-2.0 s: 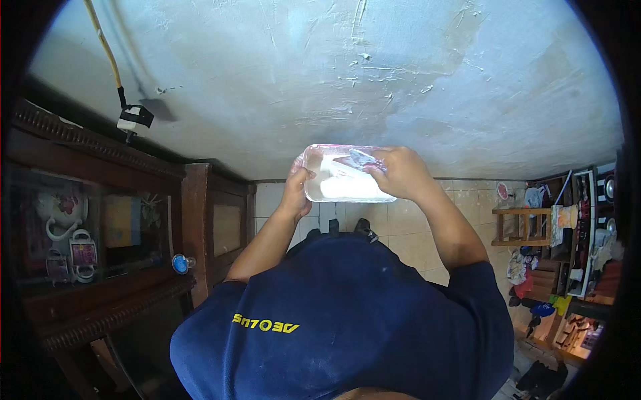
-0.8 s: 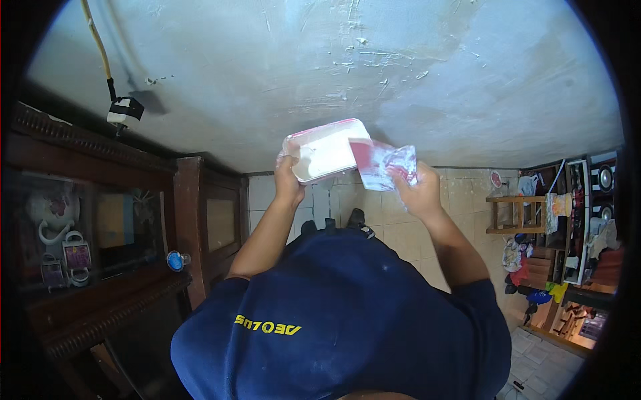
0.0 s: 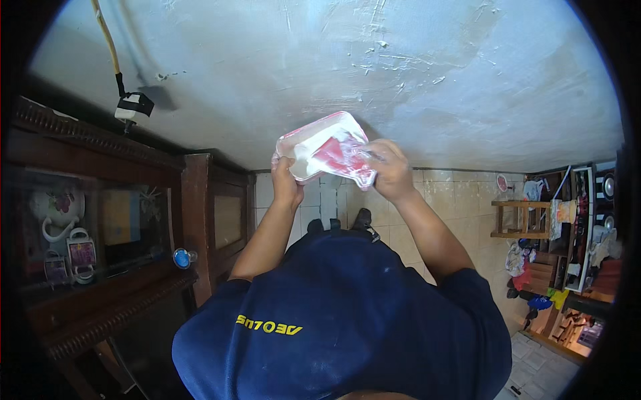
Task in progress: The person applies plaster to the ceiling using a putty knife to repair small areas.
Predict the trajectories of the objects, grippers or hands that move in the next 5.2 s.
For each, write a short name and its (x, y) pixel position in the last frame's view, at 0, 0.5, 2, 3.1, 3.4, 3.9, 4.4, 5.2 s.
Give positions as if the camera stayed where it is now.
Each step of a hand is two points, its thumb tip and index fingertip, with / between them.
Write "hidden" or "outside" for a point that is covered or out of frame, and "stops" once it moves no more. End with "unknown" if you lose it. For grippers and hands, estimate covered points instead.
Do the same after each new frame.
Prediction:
pink rectangular plaster tub: (319, 146) (308, 144) (310, 160) (292, 181) (294, 181) (282, 185) (276, 185) (277, 179)
red plastic putty knife: (347, 159) (371, 155) (409, 43) (379, 100) (403, 106) (372, 115) (374, 102) (379, 105)
left hand: (290, 158)/(295, 142) (281, 158)/(285, 142) (279, 174)/(280, 156) (261, 198)/(262, 177) (261, 198)/(263, 178) (249, 196)/(253, 178) (242, 197)/(246, 177) (242, 192)/(247, 171)
right hand: (368, 164)/(366, 153) (377, 169)/(372, 166) (407, 59)/(410, 46) (385, 103)/(383, 100) (406, 119)/(406, 108) (377, 114)/(374, 113) (372, 114)/(378, 106) (385, 109)/(381, 104)

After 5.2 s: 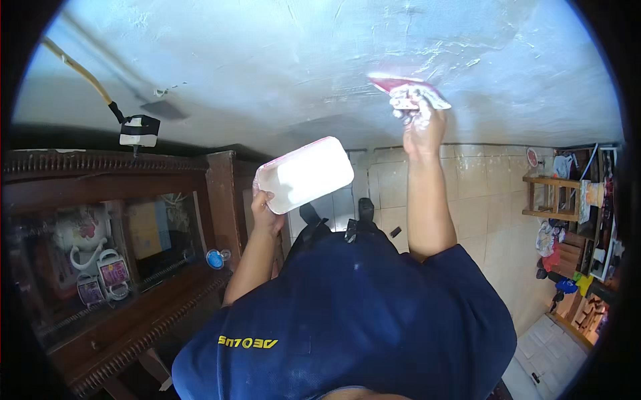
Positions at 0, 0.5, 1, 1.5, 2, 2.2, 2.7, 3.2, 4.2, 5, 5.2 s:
pink rectangular plaster tub: (304, 175) (310, 179) (317, 173) (316, 173) (326, 177) (329, 178) (337, 178) (344, 177) (347, 176) (357, 176) (355, 174)
red plastic putty knife: (409, 91) (408, 93) (403, 117) (470, 48) (424, 111) (433, 94) (429, 93) (428, 94) (430, 89) (437, 70) (433, 87)
left hand: (269, 193)/(272, 169) (274, 197)/(278, 174) (278, 191)/(282, 167) (280, 192)/(284, 168) (289, 197)/(293, 172) (292, 197)/(295, 173) (300, 196)/(304, 172) (307, 194)/(313, 172) (310, 191)/(315, 170) (319, 189)/(326, 168) (317, 190)/(323, 168)
right hand: (415, 95)/(410, 90) (408, 101)/(413, 94) (402, 116)/(402, 114) (475, 60)/(476, 51) (422, 117)/(427, 110) (432, 102)/(435, 97) (432, 95)/(433, 91) (430, 94)/(435, 91) (434, 91)/(437, 88) (438, 68)/(441, 65) (438, 86)/(440, 80)

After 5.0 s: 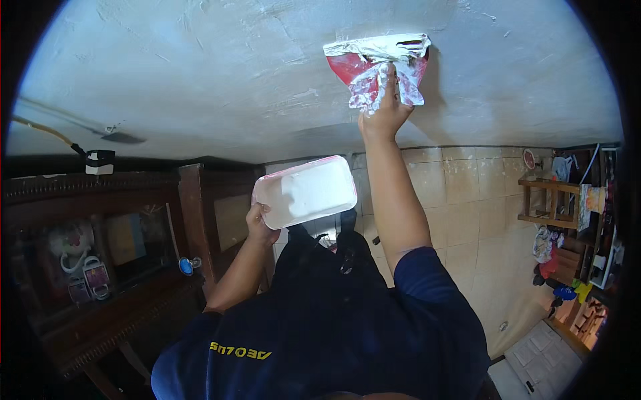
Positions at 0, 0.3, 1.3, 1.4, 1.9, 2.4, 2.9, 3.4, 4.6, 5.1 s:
pink rectangular plaster tub: (306, 192) (301, 191) (300, 195) (301, 196) (284, 178) (289, 176) (285, 174) (291, 171) (289, 165) (287, 165)
red plastic putty knife: (381, 71) (379, 91) (387, 25) (375, 17) (377, 139) (364, 150) (363, 157) (358, 171) (336, 149) (359, 125)
left hand: (264, 207)/(275, 185) (259, 208)/(270, 185) (259, 212)/(268, 188) (261, 213)/(269, 186) (246, 202)/(248, 174) (249, 200)/(254, 170) (247, 199)/(252, 170) (251, 191)/(258, 165) (255, 184)/(259, 160) (255, 187)/(255, 160)
right hand: (380, 69)/(387, 64) (383, 90)/(389, 82) (391, 33)/(396, 22) (388, 24)/(391, 13) (386, 149)/(383, 141) (388, 171)/(369, 148) (381, 175)/(369, 156) (356, 174)/(354, 157) (341, 159)/(342, 143) (364, 139)/(362, 134)

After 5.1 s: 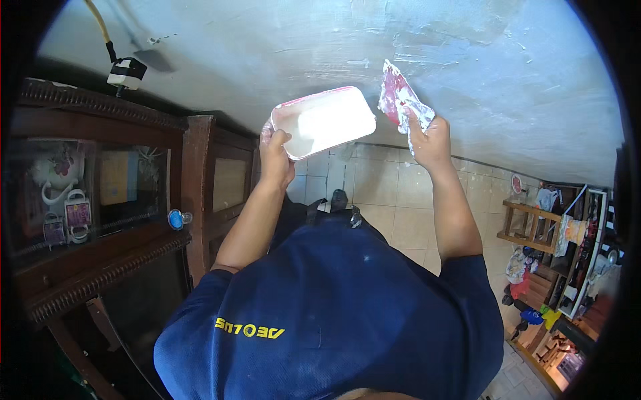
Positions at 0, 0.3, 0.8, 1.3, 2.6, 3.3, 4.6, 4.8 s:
pink rectangular plaster tub: (324, 122) (324, 123) (318, 127) (299, 125) (314, 140) (313, 149) (254, 135) (258, 133)
red plastic putty knife: (402, 100) (402, 100) (388, 124) (391, 122) (318, 133) (319, 138) (253, 130) (252, 126)
left hand: (288, 135)/(291, 111) (286, 137)/(289, 110) (274, 139)/(280, 113) (258, 139)/(266, 115) (276, 147)/(284, 120) (277, 157)/(282, 129) (219, 137)/(234, 111) (222, 134)/(238, 110)
right hand: (405, 111)/(401, 108) (409, 110)/(409, 107) (387, 130)/(391, 131) (398, 132)/(398, 125) (340, 135)/(338, 134) (335, 148)/(335, 142) (260, 139)/(259, 131) (261, 136)/(260, 130)

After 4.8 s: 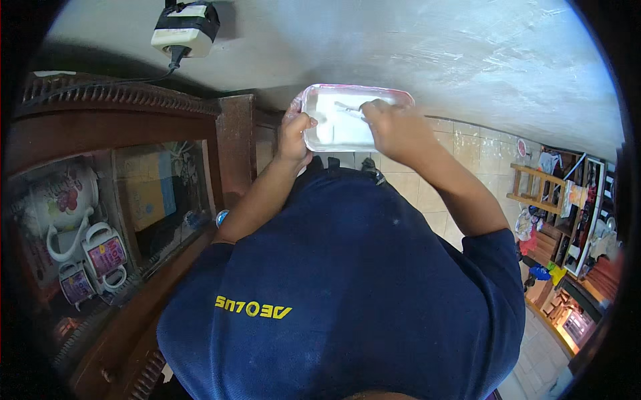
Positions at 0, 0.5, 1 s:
pink rectangular plaster tub: (356, 118) (360, 116) (375, 125)
red plastic putty knife: (357, 111) (370, 104) (366, 138)
left hand: (310, 119)/(320, 90) (317, 117)/(326, 89) (331, 126)/(341, 96)
right hand: (371, 122)/(368, 116) (382, 112)/(383, 105) (381, 140)/(380, 134)

